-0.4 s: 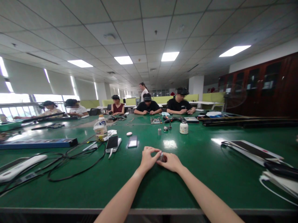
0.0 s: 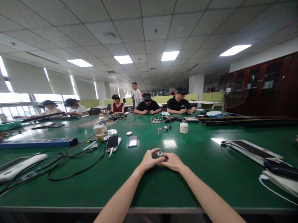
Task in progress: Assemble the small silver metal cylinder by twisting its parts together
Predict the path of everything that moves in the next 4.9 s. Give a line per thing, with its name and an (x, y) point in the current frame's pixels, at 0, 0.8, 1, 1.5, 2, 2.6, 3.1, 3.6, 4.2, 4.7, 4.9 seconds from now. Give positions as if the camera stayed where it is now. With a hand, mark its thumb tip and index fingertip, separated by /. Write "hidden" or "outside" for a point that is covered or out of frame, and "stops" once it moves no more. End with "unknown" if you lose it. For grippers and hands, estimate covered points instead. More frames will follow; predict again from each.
left hand: (161, 155)/(160, 151) (164, 161)/(164, 158) (164, 161)/(164, 157) (164, 160)/(164, 157) (164, 163)/(164, 160) stops
right hand: (157, 164)/(163, 162) (161, 152)/(161, 149) (166, 150)/(167, 147) (168, 152)/(169, 149) (162, 149)/(160, 146) (161, 153)/(159, 148) (167, 148)/(167, 145) (166, 147)/(165, 144) (161, 148)/(159, 145) stops

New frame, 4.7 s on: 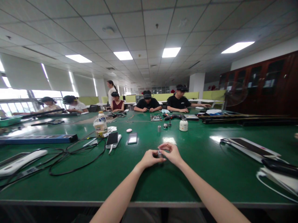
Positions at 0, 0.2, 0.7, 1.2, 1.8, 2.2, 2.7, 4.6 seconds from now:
right hand: (160, 147)/(158, 144) (160, 147)/(159, 144) (160, 148)/(159, 147) (159, 151)/(159, 144) (167, 147)/(166, 144) (163, 145)/(162, 141) (160, 151)/(159, 147) unknown

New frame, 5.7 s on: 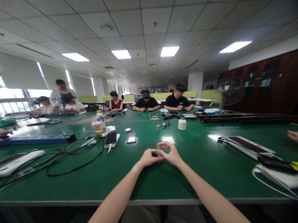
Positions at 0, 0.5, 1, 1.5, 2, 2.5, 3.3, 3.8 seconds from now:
right hand: (159, 151)/(158, 145) (164, 142)/(164, 139) unknown

